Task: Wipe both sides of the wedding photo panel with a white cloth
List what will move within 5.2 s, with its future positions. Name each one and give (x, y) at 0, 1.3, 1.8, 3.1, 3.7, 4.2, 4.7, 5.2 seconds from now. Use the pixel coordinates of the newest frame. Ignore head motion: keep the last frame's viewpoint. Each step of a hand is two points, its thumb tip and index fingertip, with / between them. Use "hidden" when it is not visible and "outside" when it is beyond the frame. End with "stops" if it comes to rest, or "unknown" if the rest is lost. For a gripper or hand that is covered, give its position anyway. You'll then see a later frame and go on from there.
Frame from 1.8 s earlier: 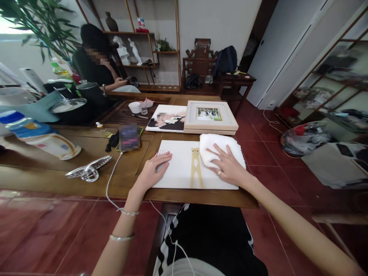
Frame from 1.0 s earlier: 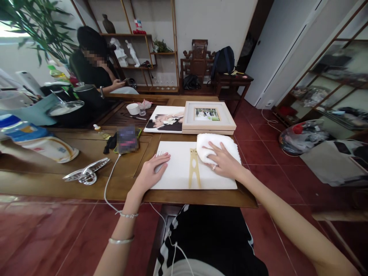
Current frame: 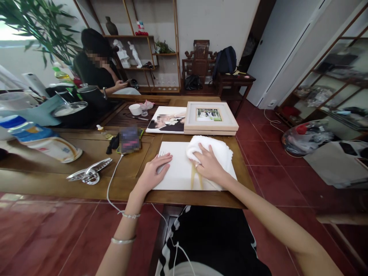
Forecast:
white cloth: (209, 154) (194, 164) (197, 152) (184, 147) (206, 147) (225, 165) (222, 162) (221, 164)
right hand: (193, 160)/(190, 159) (182, 185)/(176, 182) (184, 158)/(183, 158) (168, 150)/(168, 151) (192, 142)/(190, 142) (216, 178)/(214, 179) (214, 167)/(210, 166) (210, 171)/(209, 174)

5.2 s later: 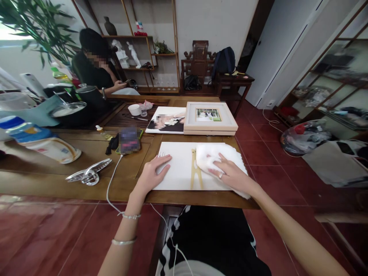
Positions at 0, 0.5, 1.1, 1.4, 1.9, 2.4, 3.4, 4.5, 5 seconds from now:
white cloth: (220, 164) (224, 173) (209, 154) (205, 179) (200, 153) (196, 159) (192, 148) (181, 157) (194, 172)
left hand: (169, 165)/(173, 158) (170, 166)/(173, 158) (170, 166)/(173, 158) (170, 165)/(173, 157) (169, 166)/(173, 158) (169, 166)/(173, 157) (168, 164)/(173, 157) (159, 162)/(167, 149) (162, 162)/(171, 157)
right hand: (210, 171)/(208, 173) (216, 180)/(213, 180) (196, 165)/(192, 164) (198, 202)/(194, 203) (190, 150)/(187, 149) (182, 177)/(180, 175) (178, 159)/(175, 156) (167, 179)/(164, 172) (178, 187)/(177, 181)

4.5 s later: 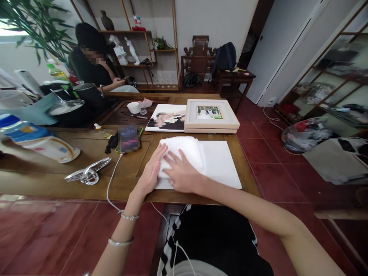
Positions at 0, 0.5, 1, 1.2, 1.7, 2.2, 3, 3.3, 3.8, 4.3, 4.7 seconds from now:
white cloth: (182, 156) (195, 171) (183, 148) (183, 147) (215, 147) (236, 185) (203, 173) (202, 169) (181, 150) (215, 170) (240, 162)
left hand: (159, 161)/(168, 147) (162, 160)/(172, 155) (168, 164)/(173, 158) (169, 165)/(173, 157) (169, 165)/(174, 158) (171, 165)/(174, 157) (171, 165)/(174, 157) (171, 166)/(174, 157) (157, 158)/(163, 151) (162, 159)/(166, 153) (158, 158)/(159, 152)
right hand: (168, 179)/(164, 171) (180, 186)/(178, 181) (169, 151)/(168, 152) (169, 149)/(170, 150) (207, 145)/(203, 145) (233, 209)/(236, 208) (199, 196)/(192, 194) (195, 186)/(190, 183) (170, 166)/(164, 161) (216, 191)/(209, 193) (227, 164)/(226, 165)

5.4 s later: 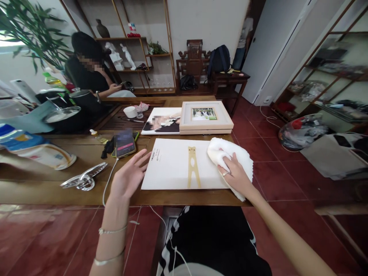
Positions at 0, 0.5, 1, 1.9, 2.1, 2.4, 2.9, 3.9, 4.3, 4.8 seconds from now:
white cloth: (231, 162) (193, 179) (257, 166) (225, 171) (221, 167) (214, 166) (213, 166) (201, 170) stops
dark wedding photo panel with white back: (191, 164) (175, 177) (210, 134) (181, 174) (165, 180) (152, 185) (147, 185) (146, 184) (146, 183) (146, 181)
left hand: (137, 154)/(147, 150) (76, 187)/(101, 156) (163, 176)/(151, 158) (164, 204)/(163, 189) (143, 218)/(143, 201) (128, 225)/(124, 204) (130, 224)/(123, 207) (130, 221)/(126, 209) (130, 219)/(125, 206) (131, 215)/(129, 204)
right hand: (221, 166)/(223, 170) (188, 207)/(182, 204) (215, 167)/(216, 153) (219, 151)/(214, 154) (228, 149)/(225, 155) (221, 171)/(229, 169) (220, 173)/(225, 180) (191, 179)/(189, 184) (185, 166)/(179, 157) (194, 185)/(189, 186)

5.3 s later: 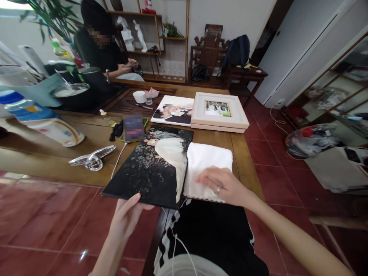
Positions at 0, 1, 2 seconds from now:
dark wedding photo panel with white back: (155, 165) (157, 159) (159, 138)
light wedding portrait panel: (174, 110) (172, 109) (168, 104)
left hand: (141, 194)/(136, 179) (149, 188)/(142, 175) (155, 153)/(150, 151)
right hand: (202, 180)/(197, 184) (182, 125)/(170, 115) (180, 110)/(169, 104)

